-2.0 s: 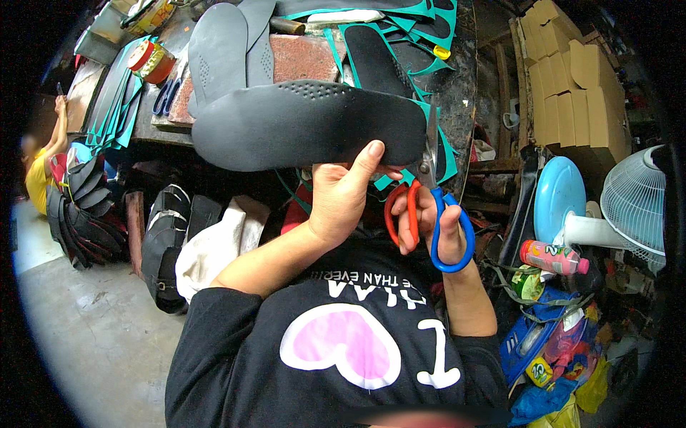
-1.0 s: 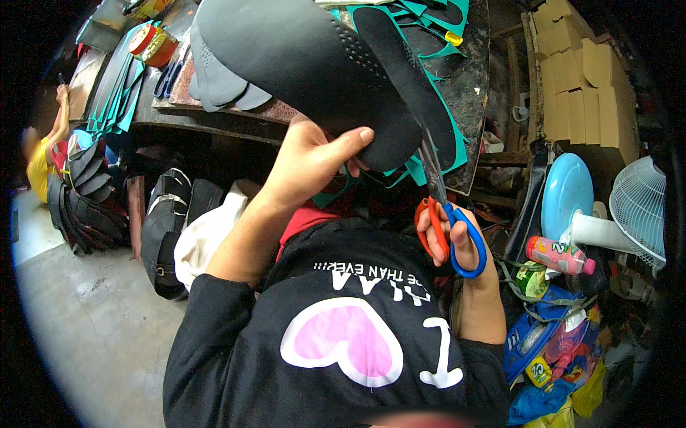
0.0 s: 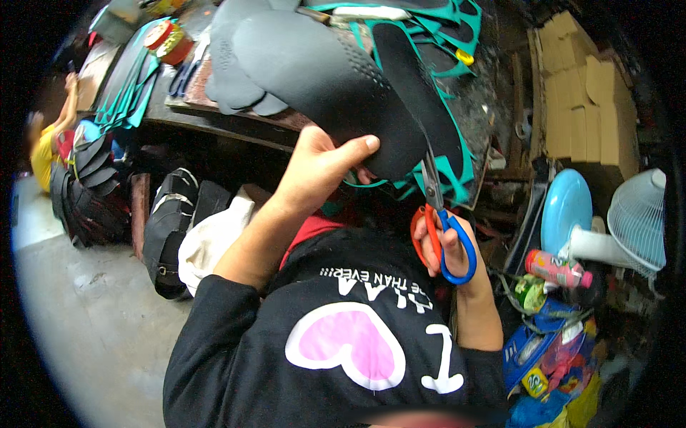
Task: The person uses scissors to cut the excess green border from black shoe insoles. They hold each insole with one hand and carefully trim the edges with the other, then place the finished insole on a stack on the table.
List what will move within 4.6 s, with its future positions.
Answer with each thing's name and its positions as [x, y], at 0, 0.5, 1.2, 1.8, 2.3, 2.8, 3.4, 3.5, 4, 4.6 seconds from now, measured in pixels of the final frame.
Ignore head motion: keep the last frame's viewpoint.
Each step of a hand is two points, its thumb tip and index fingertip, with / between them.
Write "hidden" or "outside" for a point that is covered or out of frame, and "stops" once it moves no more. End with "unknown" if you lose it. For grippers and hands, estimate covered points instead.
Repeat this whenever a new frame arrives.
scissors with red and blue handles: [434, 197] [512, 172] [535, 232] [471, 177] [442, 194] [440, 193] [441, 197] [446, 198] [452, 195] [457, 198]
black insole: [330, 88] [262, 40] stops
black insole with green border: [418, 91] [418, 91] [474, 166] [400, 108] [327, 56] [336, 68] [354, 81] [370, 92] [390, 110] [395, 125]
left hand: [372, 142]/[373, 137] [266, 63]/[250, 22] [421, 127]/[462, 59] [388, 104]/[392, 83] [380, 101]/[374, 82] [384, 113]/[378, 95] [399, 136]/[391, 101] [407, 148]/[402, 114] [415, 176]/[416, 136] [410, 154]/[408, 126]
right hand: [452, 234]/[420, 234] [487, 182]/[499, 181] [546, 226]/[519, 191] [442, 205]/[444, 184] [451, 231]/[418, 212] [473, 238]/[412, 228] [475, 236]/[417, 229] [480, 236]/[415, 223] [479, 228]/[414, 219] [481, 227]/[421, 193]

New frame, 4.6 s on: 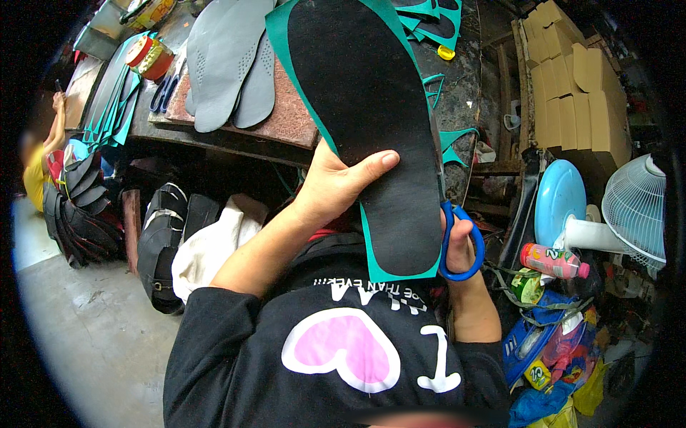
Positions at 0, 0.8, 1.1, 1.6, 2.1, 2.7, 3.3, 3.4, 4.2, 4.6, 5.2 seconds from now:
scissors with red and blue handles: [444, 199] [452, 176] [455, 159] [469, 150] [460, 153] [457, 176] [433, 177] [430, 176] [434, 175] [435, 175] [432, 185]
black insole with green border: [375, 128] [389, 146] [392, 120] [398, 148] [373, 162] [339, 174] [308, 111] [295, 96] [301, 106] [292, 109] [294, 87]
left hand: [391, 158]/[388, 129] [394, 184]/[397, 144] [385, 107]/[361, 59] [394, 131]/[377, 73] [377, 152]/[373, 95] [337, 170]/[355, 116] [362, 132]/[343, 88] [354, 120]/[351, 92] [372, 128]/[372, 116] [368, 133]/[367, 119] [376, 136]/[367, 113]
right hand: [469, 228]/[407, 195] [486, 209]/[419, 210] [488, 195]/[415, 183] [507, 188]/[412, 163] [504, 186]/[417, 183] [504, 204]/[440, 218] [458, 214]/[420, 214] [455, 212]/[417, 212] [496, 215]/[391, 209] [479, 220]/[401, 210] [468, 223]/[410, 224]

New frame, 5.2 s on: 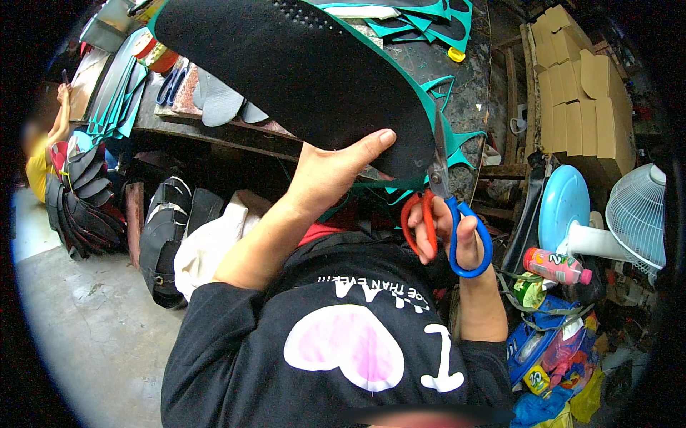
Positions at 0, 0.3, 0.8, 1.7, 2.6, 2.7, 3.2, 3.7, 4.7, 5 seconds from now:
scissors with red and blue handles: [441, 186] [441, 190] [442, 190] [461, 185] [453, 185] [452, 184] [457, 179] [467, 158] [484, 143] [483, 144]
black insole with green border: [305, 83] [342, 86] [370, 102] [401, 124] [397, 147] [398, 148] [401, 156] [414, 150] [422, 162] [396, 162]
left hand: [387, 135]/[378, 112] [393, 156]/[389, 131] [390, 188]/[392, 161] [406, 140]/[377, 81] [400, 162]/[381, 102] [401, 161]/[378, 100] [403, 176]/[387, 112] [418, 94]/[412, 71] [443, 85]/[440, 72] [435, 88]/[434, 85]
right hand: [476, 225]/[418, 225] [477, 227]/[421, 226] [481, 227]/[417, 228] [486, 207]/[424, 172] [481, 214]/[418, 177] [476, 222]/[417, 186] [486, 209]/[421, 208] [500, 188]/[421, 154] [523, 179]/[427, 139] [521, 189]/[425, 164]

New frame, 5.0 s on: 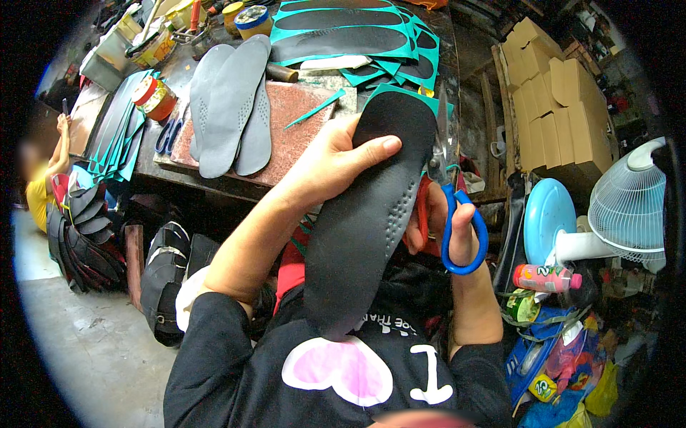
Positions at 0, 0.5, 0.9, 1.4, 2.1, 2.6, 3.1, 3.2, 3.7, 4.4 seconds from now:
scissors with red and blue handles: [446, 179] [449, 176] [443, 192] [434, 209] [417, 199] [421, 220] [417, 232] [417, 232] [413, 211] [459, 195]
black insole with green border: [370, 205] [368, 203] [325, 197] [306, 210] [302, 181] [291, 162] [289, 152] [289, 153] [245, 118] [221, 114]
left hand: [397, 136]/[399, 131] [405, 138]/[406, 132] [377, 151]/[377, 142] [355, 184]/[351, 175] [374, 169]/[385, 174] [362, 181]/[363, 185] [353, 188]/[347, 186] [351, 188]/[344, 186] [275, 179]/[264, 145] [322, 49]/[324, 44]
right hand: [482, 215]/[398, 203] [491, 213]/[395, 191] [483, 224]/[423, 235] [470, 235]/[427, 251] [448, 228]/[384, 217] [455, 247]/[412, 258] [446, 262]/[412, 267] [444, 262]/[411, 266] [437, 236]/[413, 254] [481, 229]/[443, 235]

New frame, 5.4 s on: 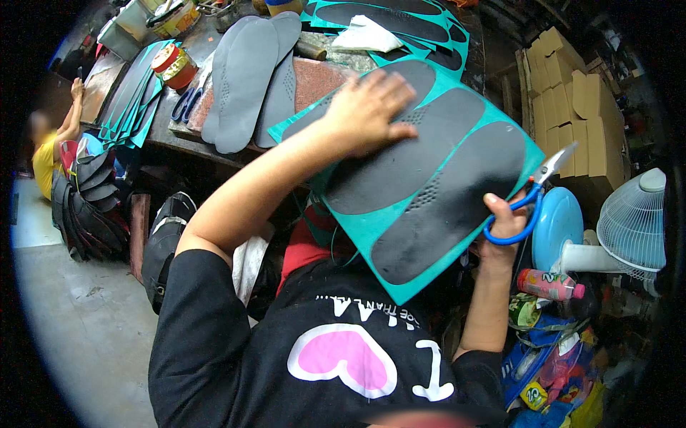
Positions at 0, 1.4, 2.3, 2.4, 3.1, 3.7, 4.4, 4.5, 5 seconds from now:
scissors with red and blue handles: [533, 189] [432, 211] [433, 182] [433, 182] [435, 175] [424, 134] [407, 90] [416, 116] [442, 210]
black insole with green border: [359, 102] [359, 109] [376, 144] [375, 144] [386, 167] [373, 151] [342, 127] [334, 114] [330, 85]
green sheet with black insoles: [429, 171] [456, 102] [448, 116] [445, 118] [459, 126] [443, 95] [453, 132] stops
left hand: [410, 129]/[405, 83] [367, 117]/[359, 93] [380, 152]/[382, 139] [380, 152]/[382, 140] [390, 180]/[395, 168] [377, 166]/[383, 159] [343, 138]/[350, 126] [320, 115]/[339, 107] [377, 141]/[374, 116]
right hand: [494, 198]/[509, 162] [464, 229]/[411, 247] [462, 193]/[403, 222] [462, 193]/[404, 223] [464, 187]/[396, 188] [452, 140]/[391, 164] [431, 95]/[397, 133] [425, 137]/[401, 156] [439, 237]/[424, 226]

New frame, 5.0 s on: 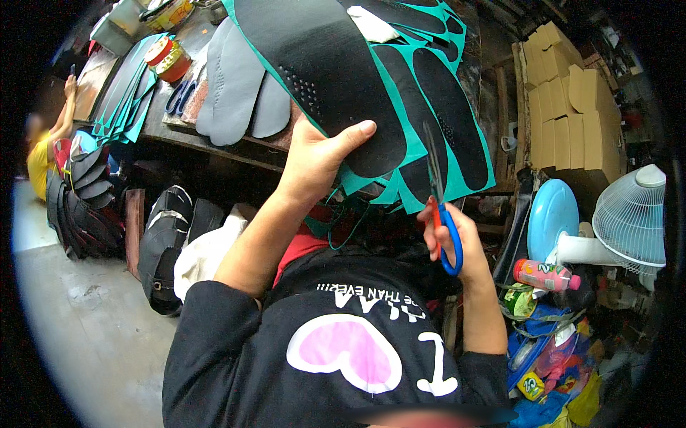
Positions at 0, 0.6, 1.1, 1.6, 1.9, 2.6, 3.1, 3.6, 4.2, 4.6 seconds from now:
scissors with red and blue handles: [439, 199] [439, 214] [440, 218] [443, 219] [448, 215] [446, 202] [453, 188] [457, 175] [455, 160] [453, 162]
black insole with green border: [327, 75] [349, 87] [363, 102] [378, 118] [384, 125] [386, 143] [397, 159] [396, 164] [383, 170] [375, 166]
left hand: [374, 130]/[371, 105] [392, 145]/[387, 118] [401, 172]/[396, 134] [411, 199]/[413, 164] [413, 212]/[412, 163] [396, 163]/[389, 130] [397, 185]/[393, 147] [390, 197]/[397, 160] [394, 126]/[393, 119] [390, 124]/[389, 121]
right hand: [436, 226]/[421, 216] [474, 253]/[420, 249] [474, 255]/[417, 252] [474, 250]/[408, 250] [472, 243]/[415, 245] [480, 231]/[409, 207] [484, 224]/[410, 208] [488, 208]/[414, 191] [495, 194]/[410, 175] [482, 206]/[417, 182]

